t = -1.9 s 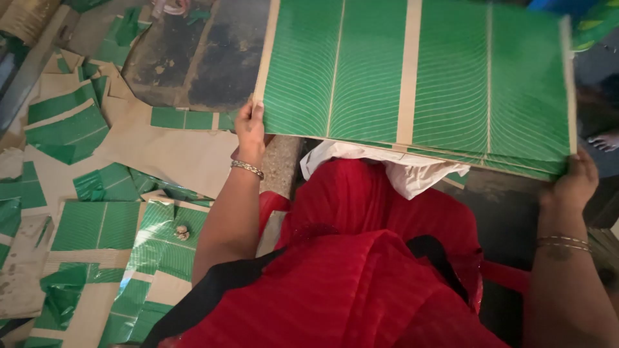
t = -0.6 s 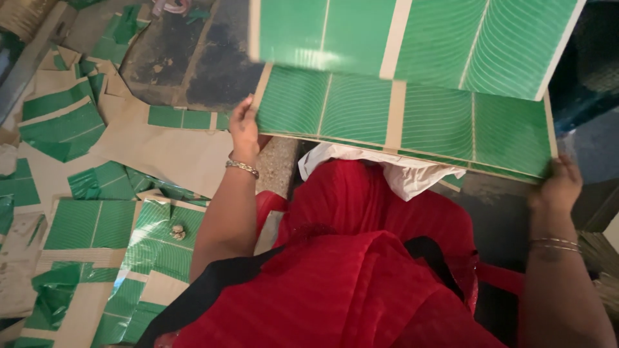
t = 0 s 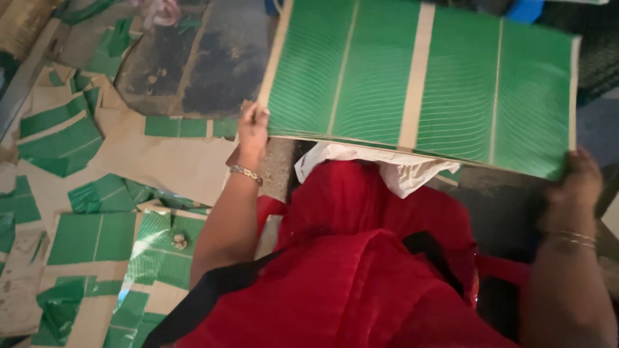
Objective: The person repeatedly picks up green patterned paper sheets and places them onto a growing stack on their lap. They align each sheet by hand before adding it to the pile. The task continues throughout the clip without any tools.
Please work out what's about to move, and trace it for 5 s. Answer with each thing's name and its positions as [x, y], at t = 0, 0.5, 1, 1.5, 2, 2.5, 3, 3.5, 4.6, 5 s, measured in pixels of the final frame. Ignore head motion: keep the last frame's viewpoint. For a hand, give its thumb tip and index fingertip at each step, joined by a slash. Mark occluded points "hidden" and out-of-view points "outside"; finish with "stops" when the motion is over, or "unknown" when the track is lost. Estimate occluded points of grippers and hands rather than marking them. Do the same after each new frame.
stack of green patterned paper sheets: [418, 82] [423, 95] [429, 106] [421, 107] [417, 139] [410, 112] [413, 110] [421, 105] [399, 120] [403, 132]
left hand: [267, 110]/[261, 102] [268, 101]/[243, 97] [269, 114]/[267, 110] [272, 116]/[270, 111] [243, 101]/[249, 97] [248, 108]/[252, 101] [251, 122]/[250, 111] [256, 121]/[252, 111] [245, 123]/[231, 116] [247, 108]/[241, 103]

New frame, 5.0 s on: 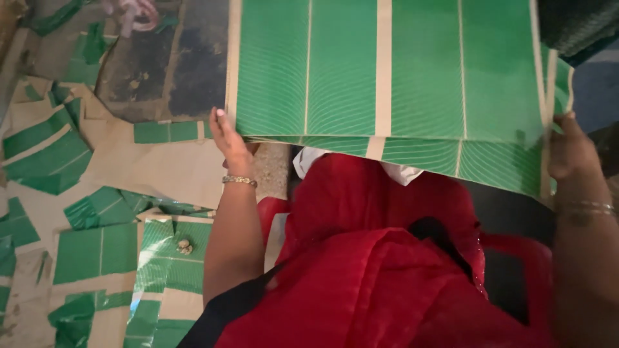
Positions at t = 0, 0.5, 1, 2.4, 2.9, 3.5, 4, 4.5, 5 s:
stack of green patterned paper sheets: [387, 121] [401, 94] [399, 124] [390, 105] [384, 143] [392, 120] [394, 105] [394, 118] [398, 91]
left hand: [222, 113]/[216, 109] [227, 113]/[228, 111] [230, 114]/[226, 111] [237, 129]/[236, 133] [247, 123]/[224, 116] [264, 132]/[243, 115] [250, 140]/[237, 131] [231, 134]/[238, 139] [250, 136]/[242, 126]
right hand: [567, 117]/[550, 116] outside/[560, 102] [579, 127]/[541, 120] [549, 152]/[560, 144] [449, 205]/[453, 161] [452, 189]/[449, 145] [465, 179]/[470, 140] [550, 143]/[539, 146] [563, 137]/[555, 130]

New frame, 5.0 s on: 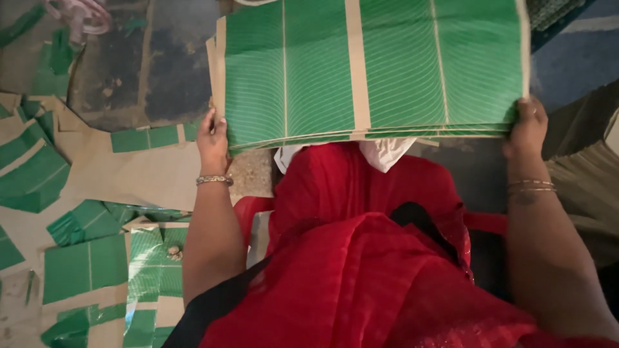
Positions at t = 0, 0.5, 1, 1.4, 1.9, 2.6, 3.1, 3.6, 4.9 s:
stack of green patterned paper sheets: [366, 66] [359, 82] [359, 64] [362, 64] [362, 75] [361, 90] [362, 57] [363, 51] [379, 108]
left hand: [224, 121]/[216, 112] [209, 121]/[222, 122] [207, 118]/[210, 116] [219, 117]/[221, 116] [215, 110]/[212, 112] [217, 121]/[214, 116] [219, 104]/[213, 96] [218, 99]/[212, 91] [209, 100]/[207, 97]
right hand: [526, 100]/[519, 94] [515, 105]/[505, 99] [517, 99]/[512, 92] [522, 106]/[518, 96] [515, 105]/[513, 104] [518, 107]/[514, 98] [523, 95]/[526, 82] [526, 90]/[528, 79] [549, 97]/[544, 89]

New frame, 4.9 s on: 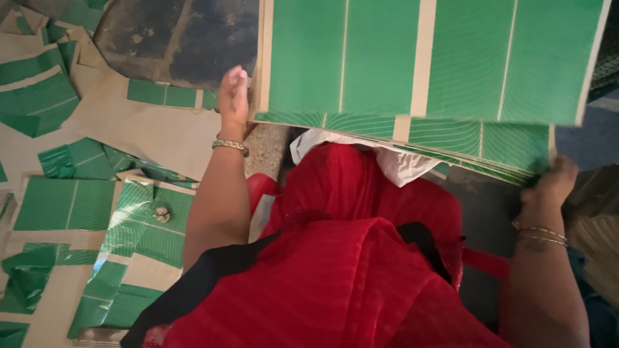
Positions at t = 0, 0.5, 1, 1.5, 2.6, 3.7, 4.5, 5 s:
stack of green patterned paper sheets: [404, 128] [409, 77] [408, 101] [407, 81] [411, 76] [411, 93] [405, 82] [407, 81]
left hand: [247, 74]/[244, 72] [264, 83]/[253, 76] [234, 78]/[239, 81] [255, 88]/[255, 87] [263, 88]/[256, 77] [228, 75]/[223, 65] [241, 80]/[245, 81] [249, 81]/[253, 81]
right hand: [561, 161]/[558, 153] [554, 160]/[564, 148] [542, 155]/[543, 151] [542, 159]/[547, 152] [554, 157]/[563, 147] [558, 154]/[562, 148] [551, 155]/[549, 154] [547, 152]/[540, 154]

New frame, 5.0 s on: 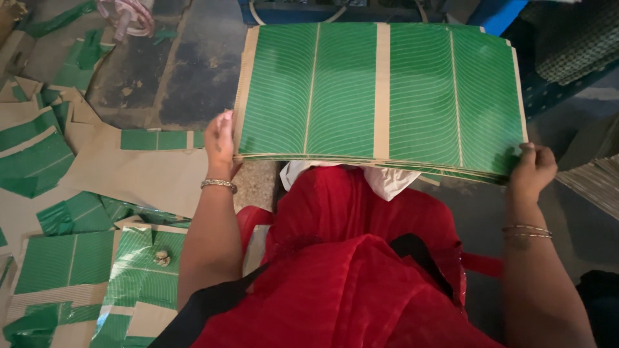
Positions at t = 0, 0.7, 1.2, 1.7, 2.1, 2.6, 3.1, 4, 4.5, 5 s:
stack of green patterned paper sheets: [381, 95] [381, 140] [382, 103] [389, 135] [391, 101] [397, 142] [379, 119] [382, 114] [389, 93] [394, 98]
left hand: [229, 115]/[234, 114] [212, 111]/[220, 104] [207, 111]/[220, 107] [221, 107]/[212, 99] [247, 124]/[236, 106] [264, 201]/[260, 136] [253, 163]/[224, 114] [218, 117]/[232, 118] [228, 114]/[231, 110] [239, 98]/[234, 96]
right hand: [531, 144]/[525, 147] [560, 145]/[559, 141] [545, 149]/[542, 148] [549, 155]/[547, 148] [595, 168]/[565, 150] [564, 156]/[557, 156] [543, 146]/[538, 146] [537, 145]/[531, 146] [553, 146]/[549, 141] [569, 139]/[560, 137]

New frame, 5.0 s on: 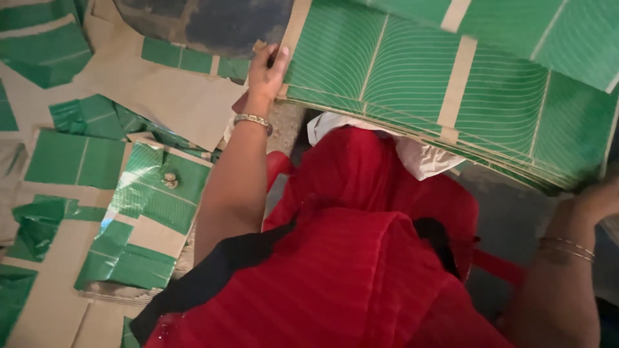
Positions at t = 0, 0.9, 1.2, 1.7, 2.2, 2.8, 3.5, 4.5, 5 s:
stack of green patterned paper sheets: [447, 87] [451, 81] [443, 101] [452, 69] [445, 82] [452, 69] [443, 82] [456, 73] [462, 72]
left hand: [284, 50]/[278, 47] [277, 45]/[280, 36] [267, 39]/[250, 16] [273, 47]/[281, 36] [288, 49]/[262, 21] [279, 49]/[281, 40] [275, 51]/[258, 36] [286, 61]/[268, 36] [286, 61]/[269, 36]
right hand: [614, 170]/[605, 167] outside outside outside [551, 158]/[572, 145] [546, 163]/[554, 159] [526, 160]/[559, 144] [522, 159]/[546, 155] [520, 156]/[549, 144]

